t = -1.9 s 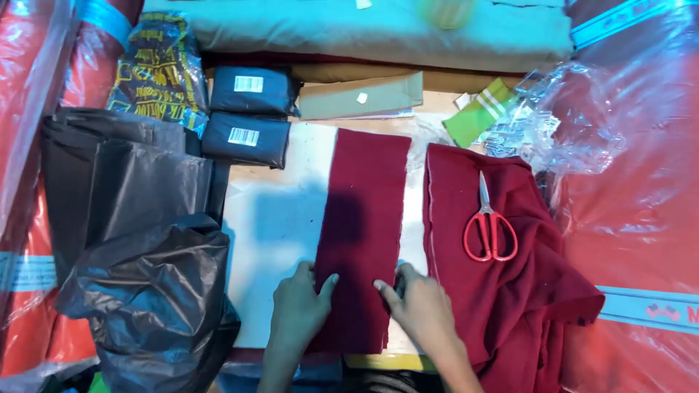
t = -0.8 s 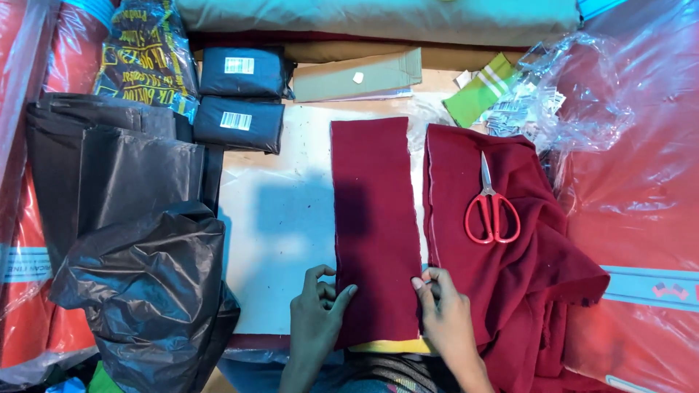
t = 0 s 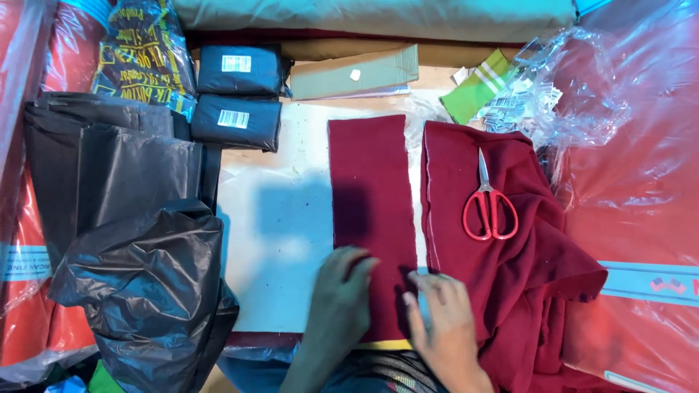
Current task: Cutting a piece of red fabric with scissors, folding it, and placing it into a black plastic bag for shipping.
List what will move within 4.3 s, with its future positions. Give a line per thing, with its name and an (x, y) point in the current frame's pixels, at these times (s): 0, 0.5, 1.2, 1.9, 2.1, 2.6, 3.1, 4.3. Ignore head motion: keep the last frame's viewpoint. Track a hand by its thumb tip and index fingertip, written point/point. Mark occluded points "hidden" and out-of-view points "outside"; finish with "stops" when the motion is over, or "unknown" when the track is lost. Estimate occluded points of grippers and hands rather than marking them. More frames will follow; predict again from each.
left hand: (366, 274)/(375, 261) (410, 232)/(414, 197) (399, 164)/(398, 129) (385, 139)/(399, 116) (389, 141)/(400, 118) (390, 142)/(399, 118) (387, 143)/(396, 116) (378, 132)/(382, 110)
right hand: (408, 297)/(412, 274) (387, 311)/(406, 269) (371, 257)/(391, 215) (367, 183)/(391, 142) (367, 227)/(391, 180) (350, 231)/(352, 190) (361, 313)/(352, 268) (355, 306)/(347, 270)

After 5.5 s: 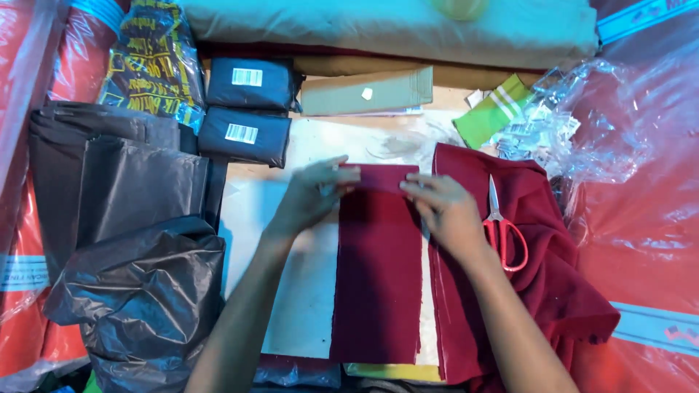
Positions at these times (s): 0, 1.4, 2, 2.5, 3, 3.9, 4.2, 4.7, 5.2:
dark red cut fabric strip: (378, 262) (376, 263) (379, 265) (379, 272) (378, 284) stops
left hand: (353, 187)/(358, 176) (374, 193)/(375, 159) (364, 190)/(352, 159) (365, 214)/(371, 180) (342, 221)/(354, 218) (370, 234)/(371, 202) (391, 242)/(386, 207) (341, 211)/(330, 175) (369, 254)/(357, 203)
right hand: (417, 200)/(404, 189) (371, 206)/(393, 166) (404, 191)/(405, 162) (416, 213)/(411, 185) (430, 228)/(415, 220) (386, 249)/(407, 208) (368, 251)/(381, 207) (398, 238)/(404, 206) (407, 248)/(409, 203)

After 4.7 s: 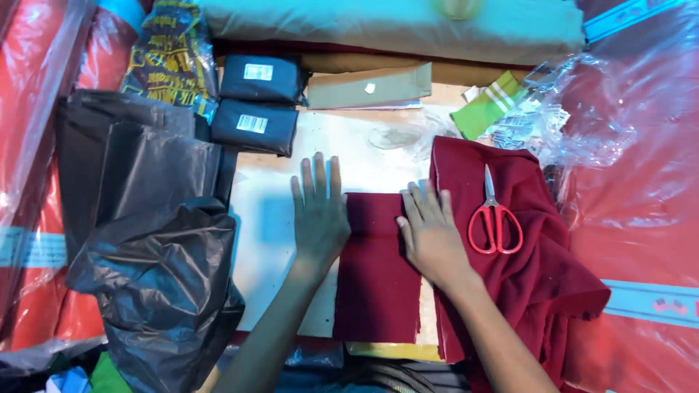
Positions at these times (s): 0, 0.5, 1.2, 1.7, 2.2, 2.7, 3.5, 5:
dark red cut fabric strip: (379, 269) (381, 269) (377, 289) (377, 294) (376, 292) (379, 289) (381, 293) (381, 299)
left hand: (345, 194)/(335, 160) (371, 236)/(360, 189) (350, 248)/(367, 246) (364, 263)/(372, 247) (375, 272)/(360, 231) (389, 291)/(386, 249) (355, 274)/(340, 237) (353, 322)/(363, 291)
right hand: (399, 220)/(404, 191) (407, 231)/(409, 189) (422, 276)/(407, 248) (407, 264)/(402, 244) (381, 279)/(397, 233) (379, 286)/(387, 242) (374, 290)/(389, 246) (419, 319)/(393, 285)

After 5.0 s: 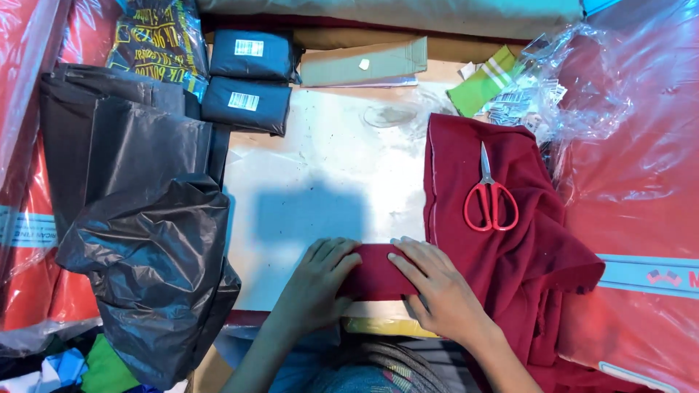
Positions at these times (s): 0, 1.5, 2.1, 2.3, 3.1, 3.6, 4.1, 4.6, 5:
dark red cut fabric strip: (377, 272) (388, 249) (383, 250) (378, 246) (384, 247) (384, 252) (368, 249) stops
left hand: (349, 295)/(358, 264) (370, 259)/(376, 257) (369, 256)/(362, 269) (371, 253)/(368, 254) (335, 243)/(344, 224) (356, 248)/(358, 241) (353, 251)/(367, 236) (350, 240)/(360, 230) (351, 240)/(359, 230)
right hand: (414, 291)/(388, 257) (407, 256)/(406, 240) (409, 250)/(415, 234) (380, 269)/(400, 226) (425, 236)/(420, 238) (402, 245)/(418, 222) (362, 269)/(368, 235) (388, 259)/(393, 234) (384, 262)/(391, 235)

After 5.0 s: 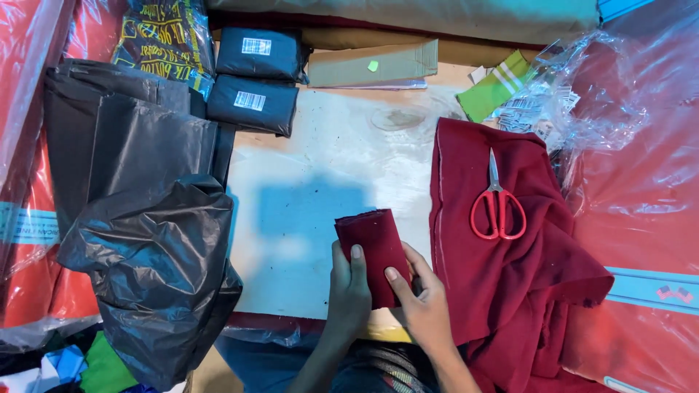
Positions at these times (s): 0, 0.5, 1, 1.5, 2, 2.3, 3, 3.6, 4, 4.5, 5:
dark red cut fabric strip: (374, 258) (384, 268) (387, 259) (386, 256) (390, 255) (385, 254) (396, 243) (406, 243) (393, 237) (389, 238) (373, 232)
left hand: (357, 246)/(364, 235) (369, 255)/(371, 241) (366, 232)/(370, 242) (378, 257)/(376, 218) (385, 257)/(375, 217) (372, 260)/(358, 250) (400, 295)/(404, 272) (417, 279)/(422, 257) (393, 250)/(393, 228) (381, 248)/(374, 226) (372, 234)/(357, 208)
right hand: (389, 269)/(396, 241) (397, 273)/(389, 259) (401, 243)/(398, 220) (386, 258)/(394, 222) (400, 260)/(407, 220) (405, 265)/(399, 252) (422, 261)/(420, 254) (431, 259)/(464, 230) (417, 259)/(413, 240) (406, 260)/(414, 234) (394, 256)/(385, 234)

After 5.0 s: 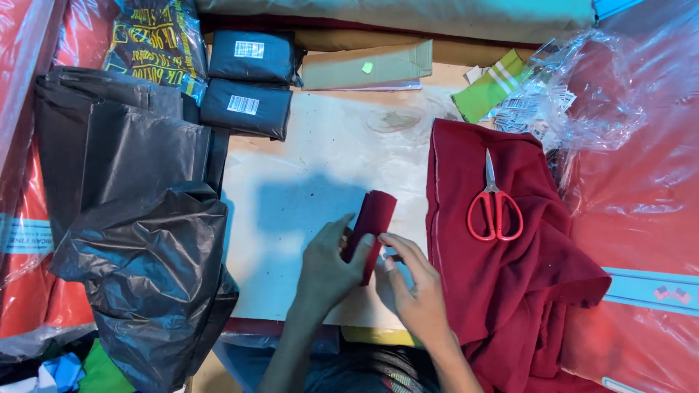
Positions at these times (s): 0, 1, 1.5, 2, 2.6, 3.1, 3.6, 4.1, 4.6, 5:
dark red cut fabric strip: (369, 236) (361, 231) (360, 230) (365, 240) (395, 265) (388, 256) (388, 248) (388, 249) (395, 243) (458, 174)
left hand: (368, 238)/(353, 211) (366, 249)/(356, 208) (361, 236)/(355, 199) (362, 243)/(342, 202) (393, 266)/(392, 246) (370, 238)/(374, 234) (385, 249)/(384, 214) (366, 252)/(375, 231) (359, 256)/(372, 249) (365, 265)/(378, 262)
right hand: (390, 260)/(381, 238) (370, 273)/(366, 229) (389, 245)/(393, 229) (366, 242)/(369, 222) (409, 253)/(404, 243) (405, 228)/(420, 205) (389, 244)/(399, 209) (393, 260)/(404, 221) (403, 246)/(413, 234) (464, 176)/(493, 152)

